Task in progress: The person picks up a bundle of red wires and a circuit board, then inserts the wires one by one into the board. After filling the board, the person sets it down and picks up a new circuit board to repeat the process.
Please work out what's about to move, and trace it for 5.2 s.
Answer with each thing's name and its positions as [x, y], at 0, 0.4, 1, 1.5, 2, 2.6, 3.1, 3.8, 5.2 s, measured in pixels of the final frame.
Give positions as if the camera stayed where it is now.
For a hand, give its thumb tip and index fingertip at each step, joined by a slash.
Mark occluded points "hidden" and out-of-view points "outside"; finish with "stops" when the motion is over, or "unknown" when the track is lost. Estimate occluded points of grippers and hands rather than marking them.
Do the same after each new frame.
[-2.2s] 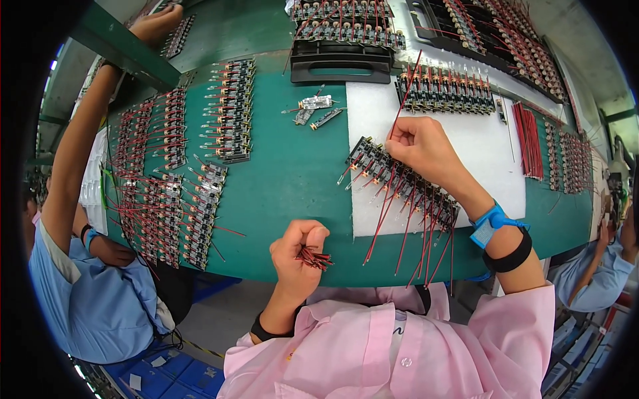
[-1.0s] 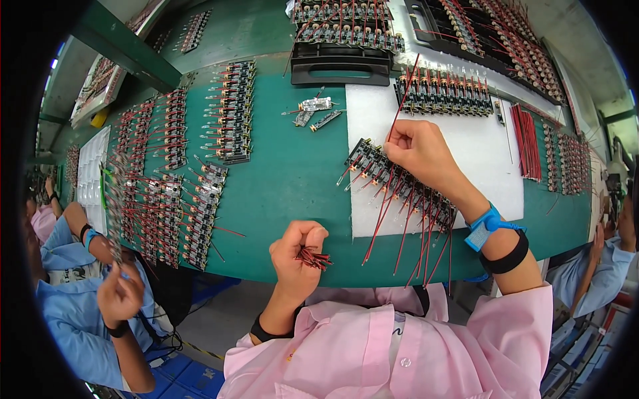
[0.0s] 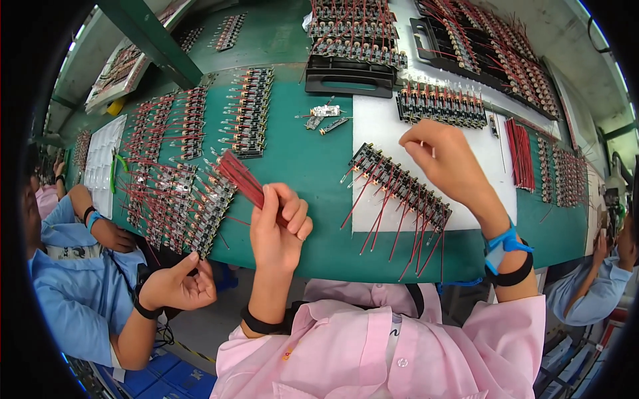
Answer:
bundle of red wires: [252, 187] [261, 167] [255, 173] [278, 173] [294, 182] [291, 233] [294, 243] [290, 245] [300, 159]
single red wire: hidden hidden [288, 121] [319, 111] [336, 114] [385, 97] [396, 104] [395, 106] hidden
left hand: [263, 186]/[284, 200] [254, 154]/[292, 137] [259, 160]/[295, 152] [314, 180]/[317, 186] [318, 186]/[318, 194] [301, 216]/[295, 238] [302, 221]/[296, 244] [300, 221]/[293, 245] [318, 175]/[323, 167]
right hand: [407, 145]/[405, 145] [313, 182]/[318, 179] [321, 172]/[332, 176] [322, 168]/[332, 173] [330, 182]/[335, 183] [376, 141]/[381, 145] [381, 145]/[388, 147] [381, 146]/[387, 147] [458, 240]/[451, 229]

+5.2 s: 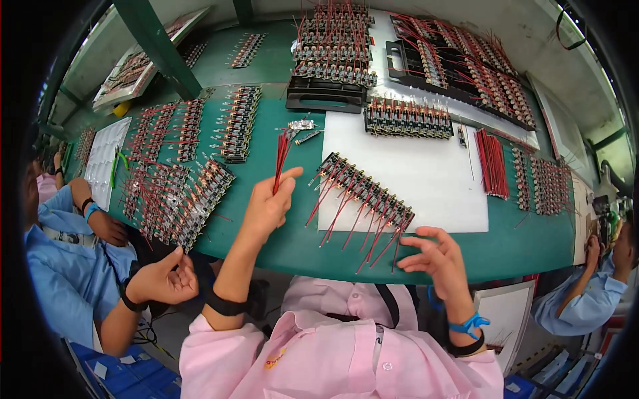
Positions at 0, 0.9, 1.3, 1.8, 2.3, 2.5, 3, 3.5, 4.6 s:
bundle of red wires: [281, 165] [291, 158] [295, 163] [276, 190] [285, 190] [285, 192] [292, 203] [293, 239] [445, 257]
circuit board strip with red wires: [366, 192] [365, 196] [380, 205] [512, 246] [554, 255] [550, 249] [553, 246] [559, 242] [559, 242]
left hand: [294, 178]/[301, 174] [307, 170]/[313, 171] [313, 177]/[320, 177] [298, 202]/[306, 202] [306, 201]/[312, 203] [306, 201]/[313, 205] [311, 210]/[311, 227] [300, 235]/[292, 244] [240, 122]/[233, 119]
right hand: [425, 242]/[419, 233] [411, 236]/[405, 235] [427, 241]/[423, 243] [530, 286]/[527, 287] [556, 282]/[555, 282] [553, 277]/[553, 278] [551, 289]/[550, 286] [520, 232]/[521, 243] [441, 240]/[426, 269]

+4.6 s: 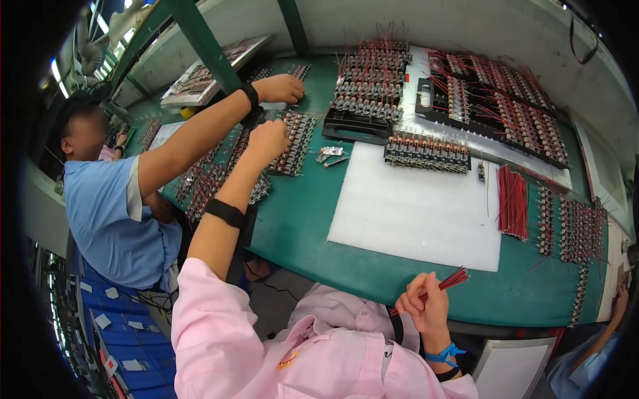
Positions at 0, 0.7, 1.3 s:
circuit board strip without wires: [294, 143] [291, 140] [413, 155]
left hand: [285, 142]/[281, 138] [284, 137]/[278, 138] [400, 143]/[396, 139]
right hand: [438, 269]/[418, 296] [431, 274]/[410, 300] [425, 275]/[405, 298]

